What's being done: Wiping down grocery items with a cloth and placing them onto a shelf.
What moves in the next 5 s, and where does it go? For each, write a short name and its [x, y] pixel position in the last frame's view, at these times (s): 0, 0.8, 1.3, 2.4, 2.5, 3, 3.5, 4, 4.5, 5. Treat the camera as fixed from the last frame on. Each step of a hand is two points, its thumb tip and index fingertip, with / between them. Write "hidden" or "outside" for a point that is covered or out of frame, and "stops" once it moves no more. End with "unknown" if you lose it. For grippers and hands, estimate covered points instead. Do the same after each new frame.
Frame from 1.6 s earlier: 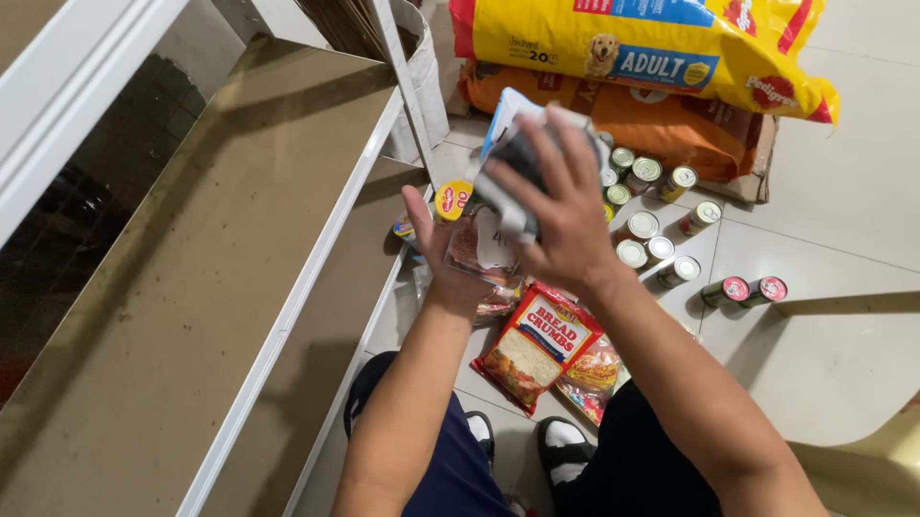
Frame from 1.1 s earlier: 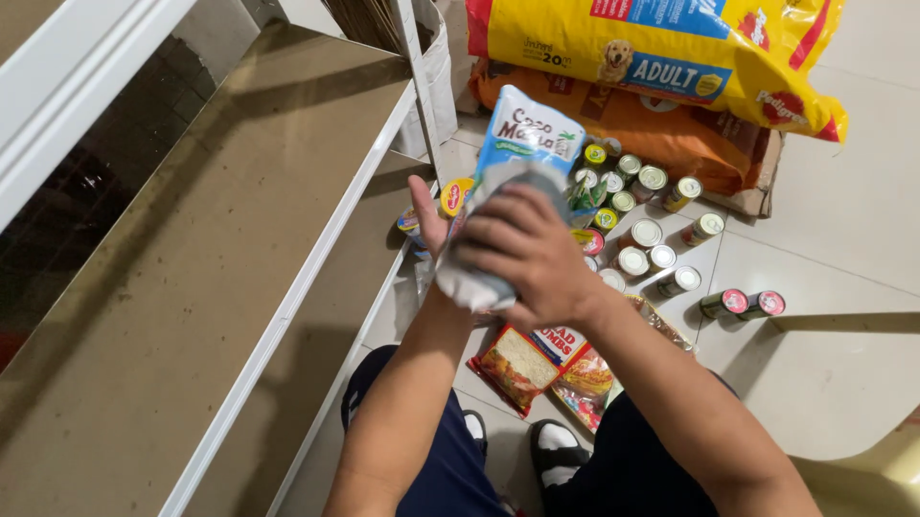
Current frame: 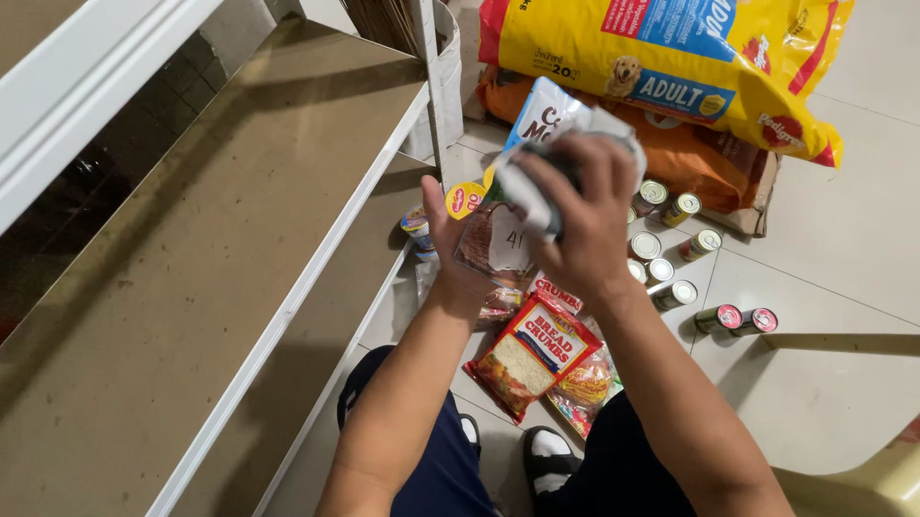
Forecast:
blue and white Coco Mama pouch: [523, 181] [524, 175] [524, 181] [529, 195] [536, 204] [532, 206] [519, 200] [524, 206] [527, 193] [523, 198]
grey and white cloth: [563, 169] [516, 228] [507, 259] [553, 204] [594, 172] [577, 171] [552, 179] [562, 182] [538, 212] [547, 197]
left hand: [420, 181]/[517, 170] [410, 188]/[522, 178] [413, 183]/[534, 177] [427, 194]/[533, 178] [431, 198]/[544, 182] [430, 200]/[539, 179] [417, 205]/[524, 188] [425, 201]/[531, 193] [420, 199]/[520, 177] [426, 197]/[526, 175]
right hand: [508, 227]/[511, 171] [489, 281]/[486, 221] [498, 324]/[478, 259] [543, 247]/[517, 211] [578, 208]/[553, 175] [558, 213]/[541, 179] [535, 237]/[508, 211] [540, 222]/[516, 199] [514, 255]/[488, 211] [513, 242]/[501, 184]

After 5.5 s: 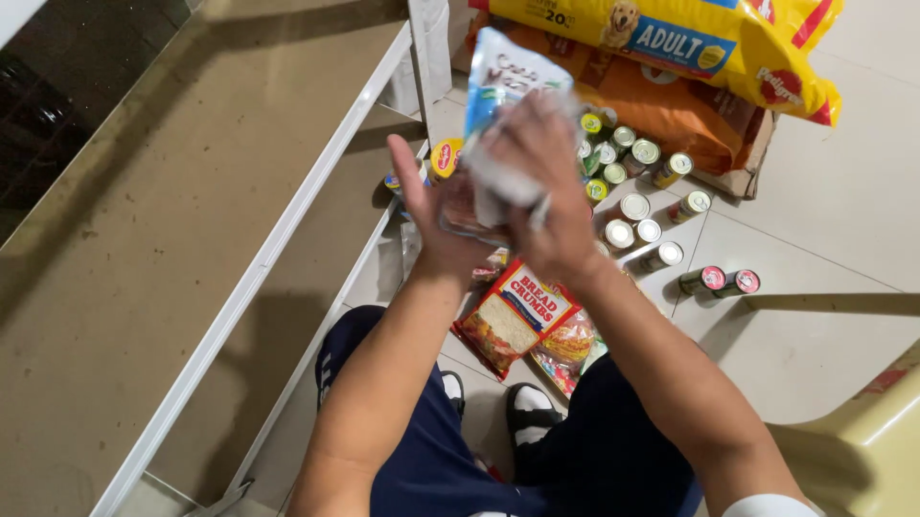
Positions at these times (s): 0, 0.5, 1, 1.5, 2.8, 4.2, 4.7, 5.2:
blue and white Coco Mama pouch: [499, 132] [516, 157] [540, 155] [514, 158] [513, 136] [554, 171] [546, 145] outside
grey and white cloth: [517, 161] [552, 125] [578, 130] [572, 149] [498, 199] [615, 125] [665, 152] [612, 182]
left hand: [388, 142]/[511, 126] [416, 147]/[512, 128] [493, 155]/[529, 111] [522, 152]/[492, 131] [405, 135]/[501, 152] [556, 190]/[530, 131] [538, 172]/[542, 139] outside
right hand: [517, 201]/[485, 151] [508, 174]/[496, 118] [570, 132]/[528, 127] [591, 154]/[550, 182] [500, 262]/[459, 216] [622, 127]/[564, 131] [739, 146]/[695, 104] [666, 154]/[633, 142]

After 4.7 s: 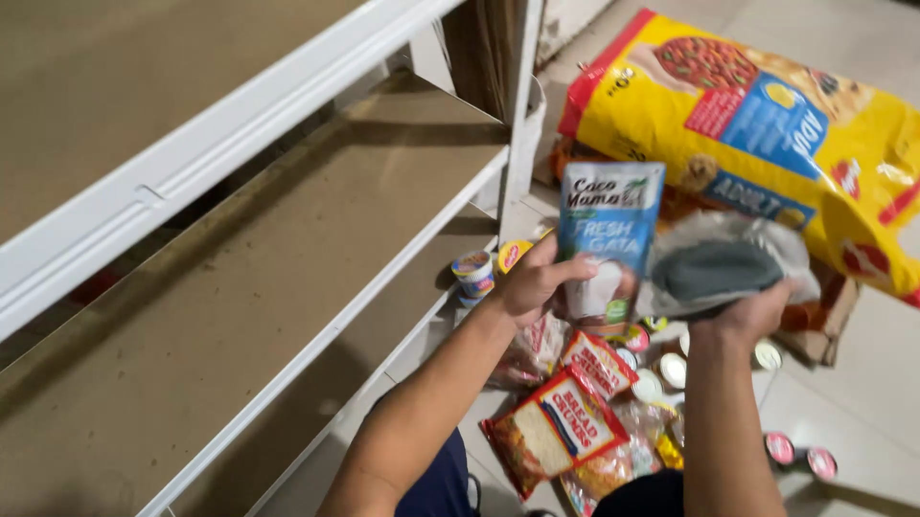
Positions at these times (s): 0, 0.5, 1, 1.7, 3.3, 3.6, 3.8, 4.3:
blue and white Coco Mama pouch: [605, 244] outside outside outside hidden hidden hidden hidden
blue and white Coco Mama pouch: hidden hidden hidden hidden [688, 291] [688, 291] [688, 291] [632, 279]
grey and white cloth: [722, 267] [664, 284] [652, 290] [667, 304] [741, 327] [812, 317] [884, 344] [888, 356]
left hand: [595, 266]/[602, 238] outside outside outside unknown
right hand: [799, 276]/[756, 229] [723, 268]/[690, 250] [701, 270]/[671, 264] [708, 280]/[682, 288] [810, 319]/[771, 304] [914, 330]/[870, 292] outside outside

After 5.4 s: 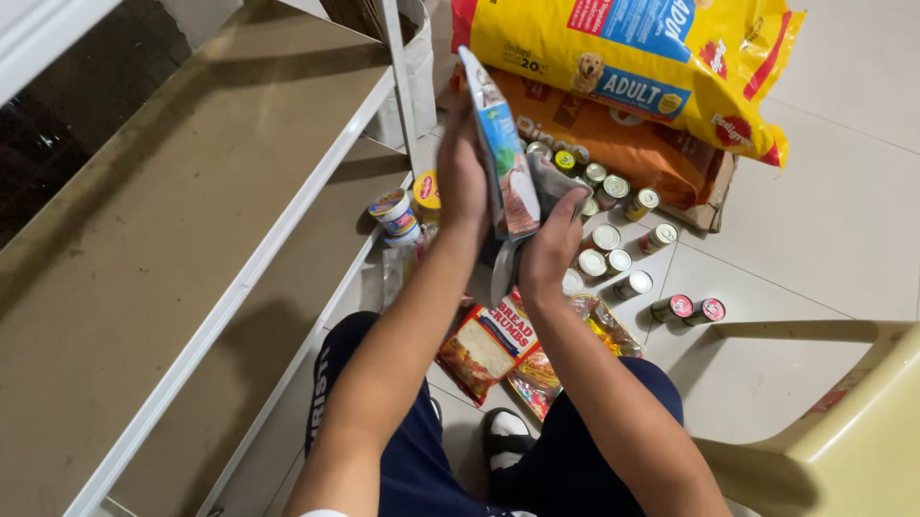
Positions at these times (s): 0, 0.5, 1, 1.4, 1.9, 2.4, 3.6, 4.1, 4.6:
blue and white Coco Mama pouch: [500, 144] [471, 163] [517, 172] [509, 163] [501, 170] [503, 166] [486, 167] [492, 176] [478, 167]
grey and white cloth: [549, 201] [639, 178] [549, 153] [511, 186] [542, 154] [492, 207] [532, 153] [531, 145] [529, 156]
left hand: [461, 108]/[473, 93] [440, 160]/[478, 144] [453, 167]/[532, 157] [424, 172]/[512, 165] [421, 174]/[517, 173] [419, 177]/[507, 174] [408, 163]/[505, 160] stops
right hand: [576, 189]/[529, 169] [681, 188]/[686, 164] [531, 217]/[526, 160] [503, 239]/[503, 169] [519, 203]/[535, 142] [500, 233]/[487, 171] [516, 195]/[514, 144] [511, 194]/[510, 138] [519, 194]/[517, 144]

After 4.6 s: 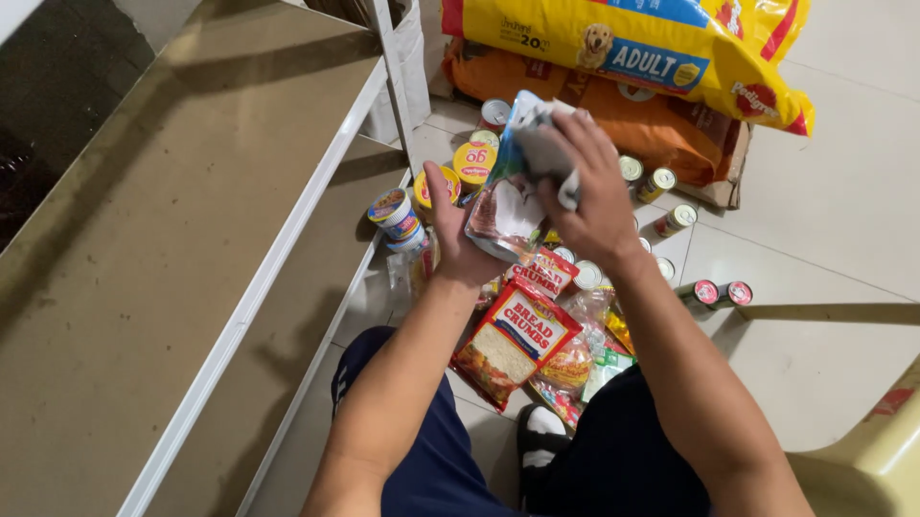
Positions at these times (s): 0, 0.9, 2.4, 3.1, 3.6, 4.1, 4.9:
blue and white Coco Mama pouch: [517, 178] [526, 169] [539, 164] [550, 173] [548, 167] [547, 175] [543, 176]
grey and white cloth: [553, 151] [548, 157] [520, 205] [547, 197] [530, 212] [538, 197] [543, 200]
left hand: [424, 165]/[526, 159] [435, 169]/[532, 158] [441, 172]/[533, 163] [456, 173]/[543, 167] [454, 174]/[517, 192] [454, 169]/[540, 162] [451, 173]/[545, 168]
right hand: [542, 193]/[539, 139] [531, 204]/[543, 127] [533, 241]/[511, 183] [540, 229]/[543, 153] [531, 240]/[521, 176] [545, 224]/[530, 171] [543, 224]/[523, 180]

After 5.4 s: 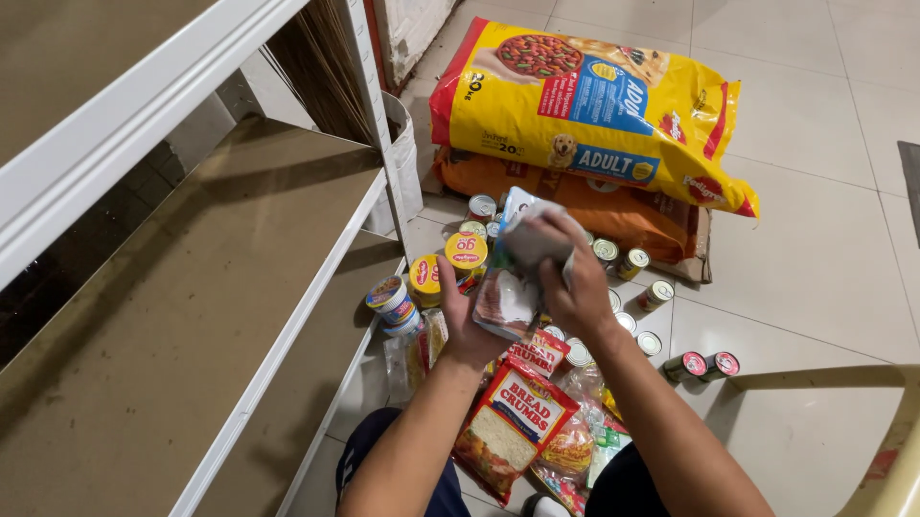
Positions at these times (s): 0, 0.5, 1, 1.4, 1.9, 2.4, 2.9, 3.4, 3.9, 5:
blue and white Coco Mama pouch: [517, 264] [521, 265] [519, 269] [516, 270] [518, 268] [513, 265] [510, 266] [514, 266] [522, 267] [494, 259]
grey and white cloth: [540, 240] [544, 232] [534, 248] [531, 260] [523, 266] [528, 270] [511, 296] [528, 269] [556, 234] [510, 294]
left hand: [434, 256]/[519, 247] [440, 252]/[521, 240] [440, 257]/[525, 253] [443, 257]/[519, 257] [439, 259]/[517, 249] [436, 257]/[514, 247] [437, 260]/[513, 252] [428, 261]/[516, 246] [435, 258]/[524, 247] [420, 271]/[488, 272]
right hand: [529, 278]/[516, 243] [540, 253]/[533, 225] [538, 273]/[527, 243] [514, 297]/[512, 243] [523, 296]/[517, 247] [516, 302]/[494, 266] [500, 332]/[473, 294] [512, 309]/[505, 250] [539, 270]/[523, 236] [506, 312]/[495, 259]

